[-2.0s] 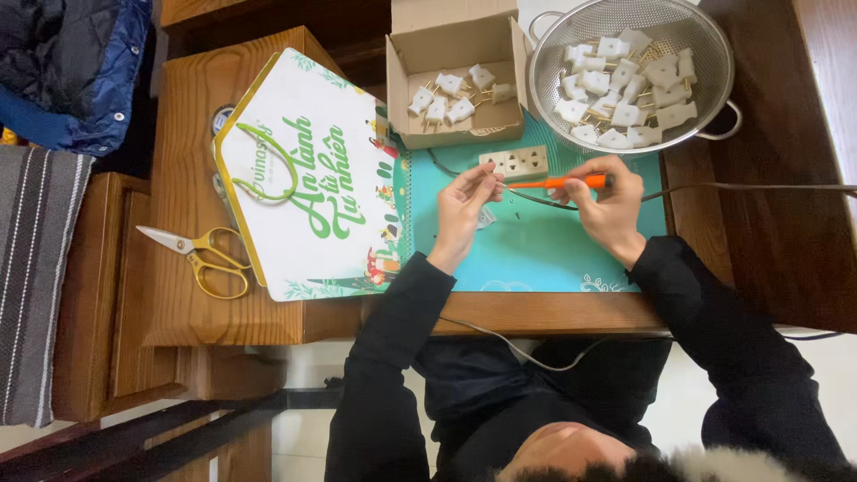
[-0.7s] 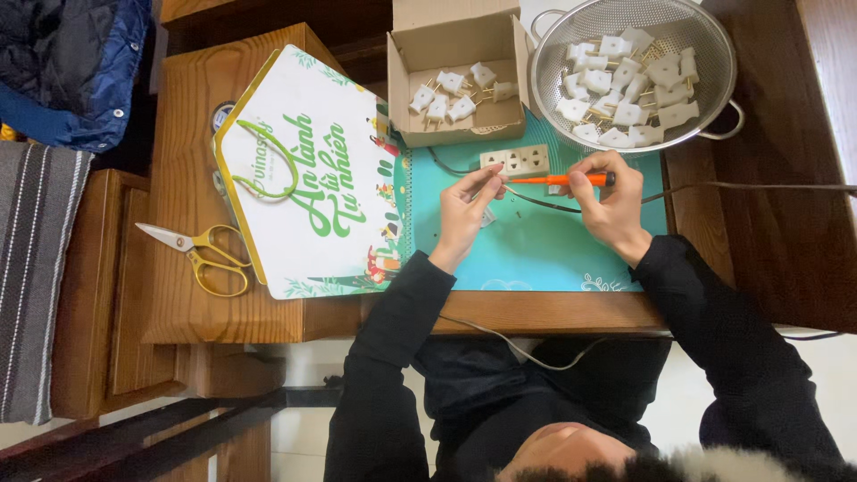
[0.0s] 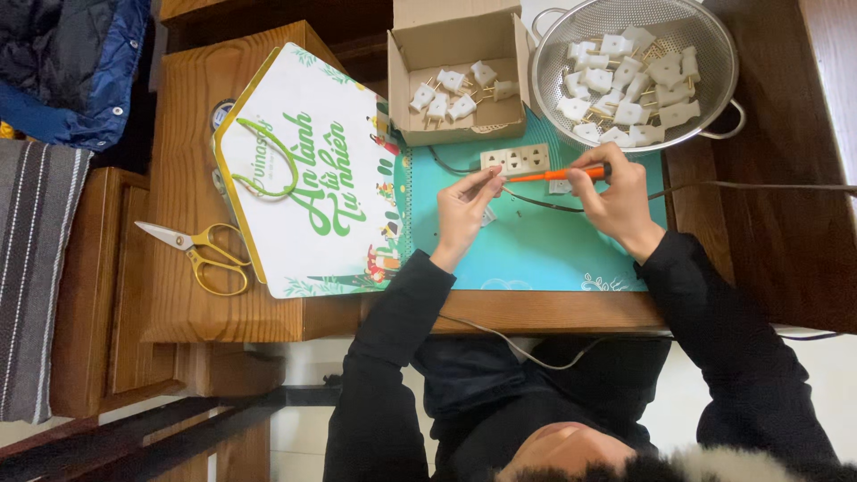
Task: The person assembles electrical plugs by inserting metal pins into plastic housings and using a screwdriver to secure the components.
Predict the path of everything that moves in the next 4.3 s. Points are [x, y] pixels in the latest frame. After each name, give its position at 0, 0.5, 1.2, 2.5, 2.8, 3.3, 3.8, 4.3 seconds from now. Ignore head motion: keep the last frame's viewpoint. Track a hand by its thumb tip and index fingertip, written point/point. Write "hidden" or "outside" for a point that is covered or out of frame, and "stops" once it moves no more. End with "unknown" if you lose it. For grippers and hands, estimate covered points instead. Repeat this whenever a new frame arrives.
orange screwdriver: [556, 174] [554, 174] [555, 173] [556, 176] [557, 174] [558, 174] [556, 173] [516, 250]
right hand: [570, 170]/[577, 168] [569, 172]/[576, 156] [574, 171]/[581, 154] [580, 166]/[583, 160] [582, 164]/[586, 156] [578, 165]/[583, 161] [573, 166]/[579, 160] [514, 247]/[524, 237]

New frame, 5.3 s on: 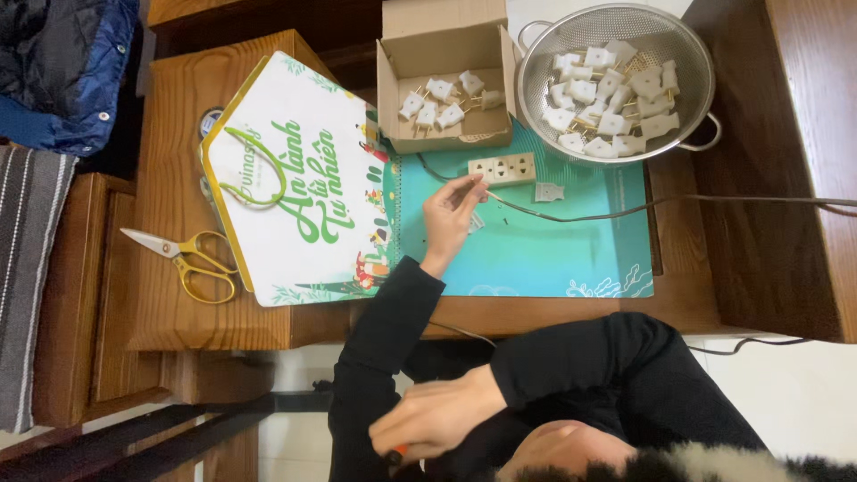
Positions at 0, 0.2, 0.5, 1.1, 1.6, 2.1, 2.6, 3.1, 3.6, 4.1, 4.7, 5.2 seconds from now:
orange screwdriver: [396, 453] [389, 442] [386, 439] [380, 433] [370, 431] hidden hidden hidden hidden hidden hidden hidden
left hand: [487, 189]/[484, 178] [487, 190]/[485, 180] [488, 188]/[488, 178] [493, 192]/[492, 181] [494, 191]/[493, 180] [502, 193]/[503, 183] [496, 193]/[495, 182] stops
right hand: [393, 468]/[390, 455] [384, 451]/[385, 439] outside/[405, 478] [363, 456]/[374, 451] [359, 465]/[355, 458] unknown

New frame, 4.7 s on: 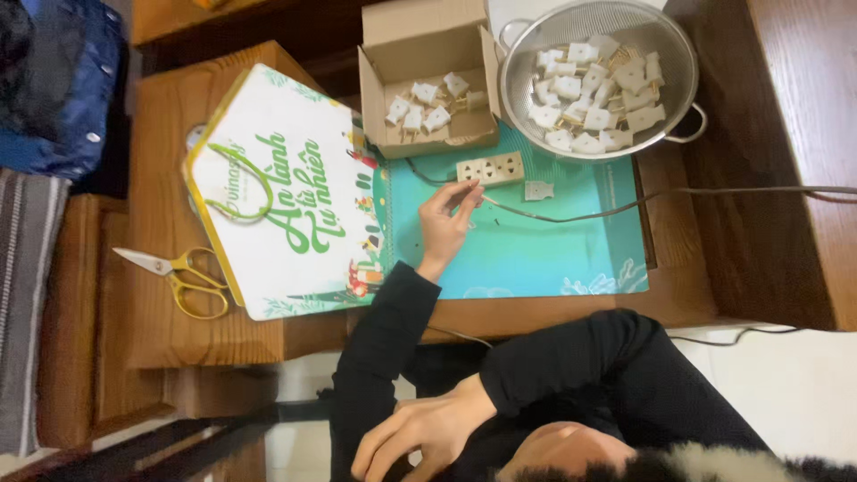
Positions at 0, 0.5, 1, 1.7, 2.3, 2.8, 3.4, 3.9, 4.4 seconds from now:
right hand: outside outside [384, 476]/[360, 462] outside/[361, 480] [384, 466]/[351, 452] [389, 477]/[354, 469] outside outside [383, 462]/[360, 446]

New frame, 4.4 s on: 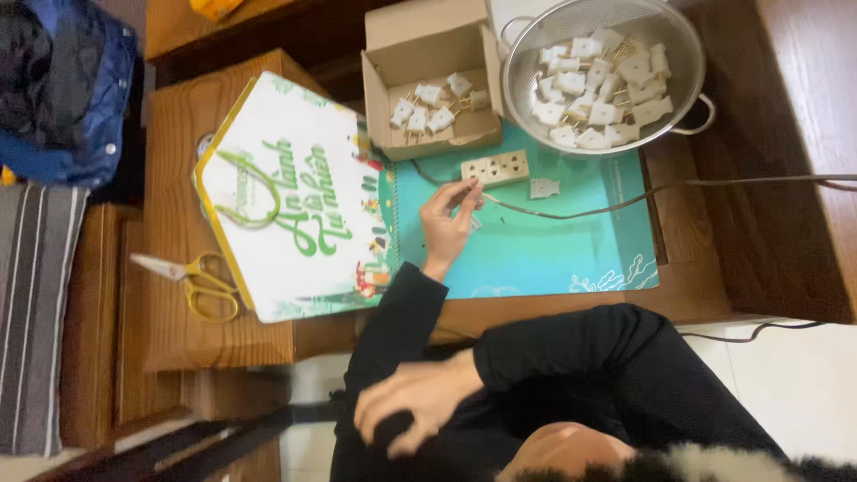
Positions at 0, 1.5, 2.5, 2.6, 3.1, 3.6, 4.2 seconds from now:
dark electrical cable with stripped end: [647, 194] [649, 216] stops
left hand: [481, 188]/[481, 178] [461, 182]/[461, 173] [468, 182]/[467, 172] [467, 183]/[466, 173] [463, 182]/[463, 173] [472, 185]/[473, 176] [472, 186]/[471, 177]
right hand: [389, 458]/[366, 443] [392, 455]/[379, 438] [404, 453]/[398, 452] [403, 464]/[403, 458] [365, 429]/[359, 427] outside outside

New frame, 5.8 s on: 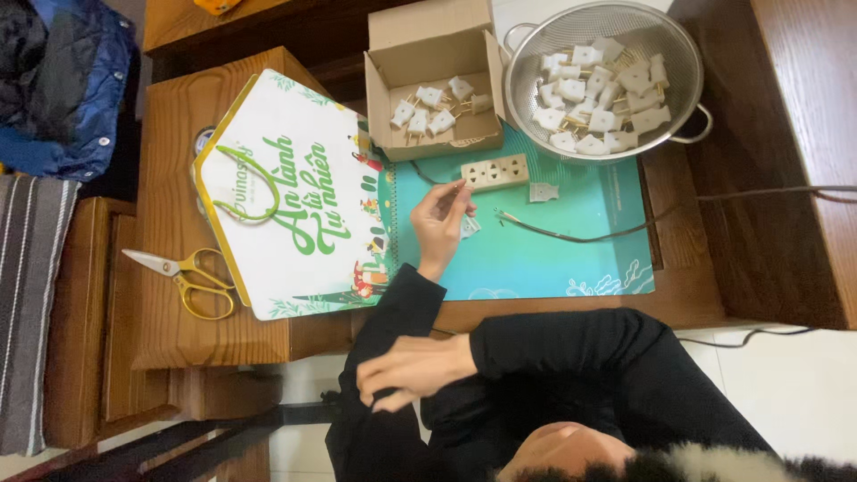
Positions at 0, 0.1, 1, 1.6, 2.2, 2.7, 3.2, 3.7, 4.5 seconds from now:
orange screwdriver: hidden hidden [528, 181] [503, 143] [576, 92] [555, 130] [547, 137] [537, 135] [545, 134]
left hand: [469, 193]/[470, 185] [471, 194]/[471, 185] [525, 151]/[526, 132] [458, 132]/[458, 118] [456, 131]/[457, 106] [463, 149]/[465, 121] stops
right hand: [377, 419]/[369, 412] [372, 431]/[361, 413] [588, 157]/[570, 148] [503, 141]/[504, 120] [579, 98]/[577, 88] [561, 129]/[563, 128] [547, 137]/[553, 133] [534, 137]/[540, 126] [545, 132]/[549, 129]

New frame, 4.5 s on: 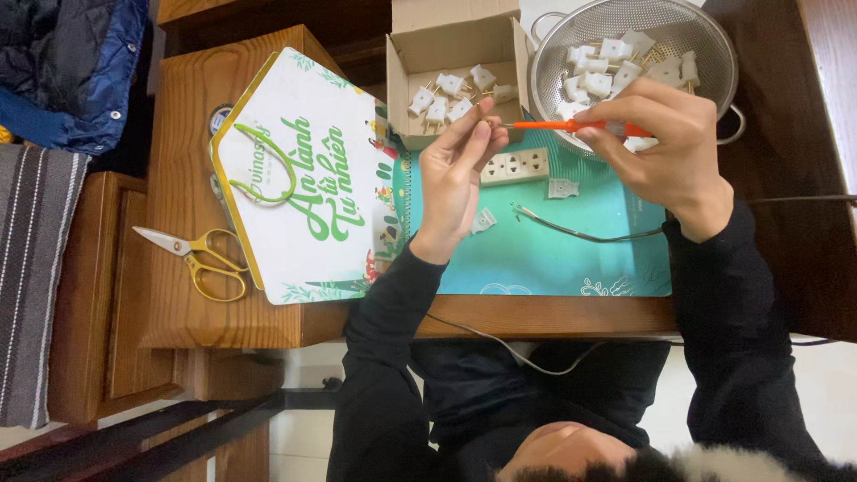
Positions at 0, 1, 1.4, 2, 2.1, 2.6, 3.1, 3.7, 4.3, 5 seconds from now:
orange screwdriver: [577, 126] [578, 125] [571, 119] [575, 111] [572, 112] [568, 109] [572, 117] stops
right hand: [577, 124]/[582, 120] [574, 134]/[595, 124] [580, 132]/[598, 114] [592, 113]/[604, 96] [591, 110]/[602, 111] [589, 107]/[596, 92] [597, 96]/[604, 124] [603, 98]/[605, 115] [579, 118]/[591, 111] [587, 115]/[595, 112]

